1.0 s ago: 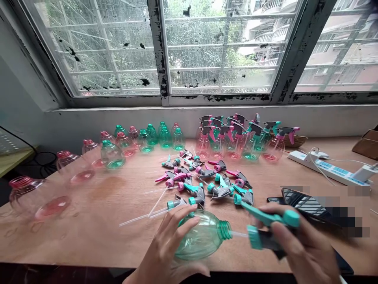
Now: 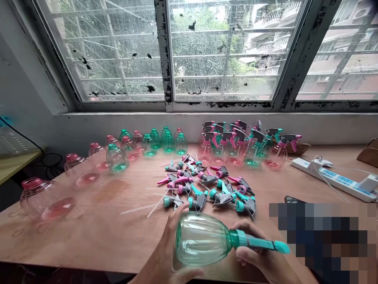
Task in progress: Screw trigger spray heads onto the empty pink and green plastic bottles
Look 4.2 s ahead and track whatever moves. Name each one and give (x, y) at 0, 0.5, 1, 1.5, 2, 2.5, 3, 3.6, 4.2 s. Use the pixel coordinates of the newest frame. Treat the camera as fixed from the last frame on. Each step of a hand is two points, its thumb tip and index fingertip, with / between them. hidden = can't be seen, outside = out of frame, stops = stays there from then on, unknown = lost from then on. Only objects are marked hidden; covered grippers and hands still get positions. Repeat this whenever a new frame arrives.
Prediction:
teal and grey trigger spray head: (258, 244) (265, 240) (260, 247) (260, 236) stops
left hand: (201, 273)/(182, 206) (202, 266)/(183, 201) (202, 274)/(183, 203) (200, 268)/(186, 205) (202, 267)/(184, 201) (200, 266)/(184, 204) (199, 269)/(186, 206) (200, 266)/(194, 205) (195, 269)/(190, 206)
right hand: (234, 248)/(231, 234) (239, 244)/(237, 237) (233, 249)/(234, 245) (238, 239)/(236, 233) (236, 241)/(237, 236) (238, 240)/(236, 234) (238, 241)/(236, 233) (239, 239)/(235, 233) (239, 237)/(236, 234)

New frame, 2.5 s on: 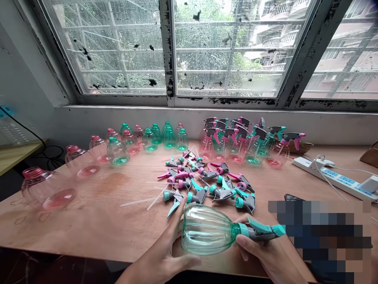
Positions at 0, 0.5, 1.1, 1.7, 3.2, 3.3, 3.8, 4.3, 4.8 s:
left hand: (197, 258)/(183, 198) (196, 261)/(185, 200) (197, 258)/(194, 199) (193, 260)/(189, 201) stops

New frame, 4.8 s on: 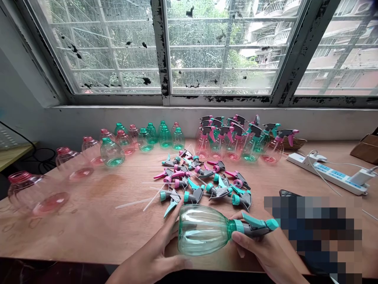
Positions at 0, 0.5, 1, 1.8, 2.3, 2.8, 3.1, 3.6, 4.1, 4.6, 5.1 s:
right hand: (233, 231)/(231, 232) (233, 231)/(232, 227) (234, 231)/(230, 223) (234, 231)/(230, 223) (234, 230)/(229, 225) (232, 234)/(231, 225) (231, 234)/(229, 221) (232, 230)/(228, 223) (233, 230)/(231, 225) (234, 229)/(233, 227) (233, 227)/(231, 221)

